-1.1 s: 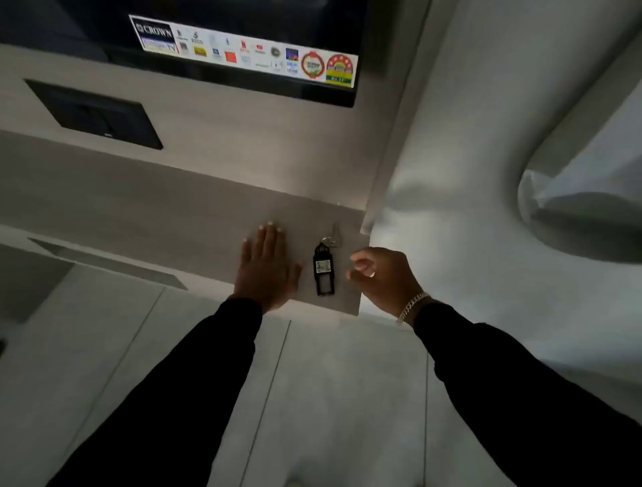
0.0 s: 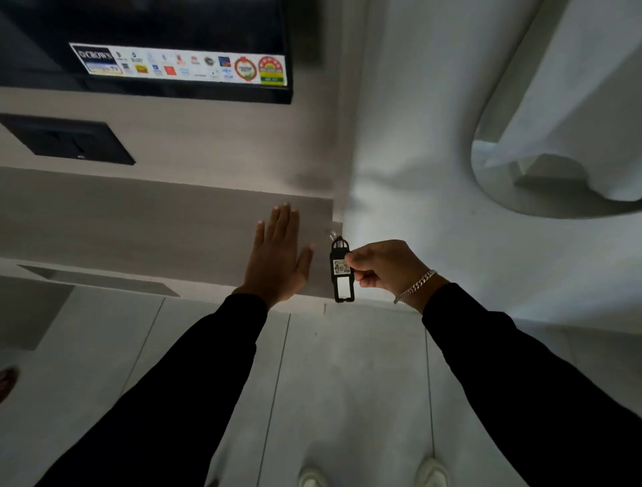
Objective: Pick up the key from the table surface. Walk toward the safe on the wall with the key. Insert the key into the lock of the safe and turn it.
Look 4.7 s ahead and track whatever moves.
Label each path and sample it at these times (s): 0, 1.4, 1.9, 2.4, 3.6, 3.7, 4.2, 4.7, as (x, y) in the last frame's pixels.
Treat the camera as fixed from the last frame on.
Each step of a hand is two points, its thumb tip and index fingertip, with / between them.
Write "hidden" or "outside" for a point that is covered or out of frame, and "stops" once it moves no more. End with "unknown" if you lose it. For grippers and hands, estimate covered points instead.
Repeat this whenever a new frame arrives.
key with black QR-code tag: (341, 267) outside outside outside hidden hidden hidden hidden
left hand: (311, 245)/(294, 210) outside outside outside unknown
right hand: (346, 260)/(349, 262) outside outside outside unknown

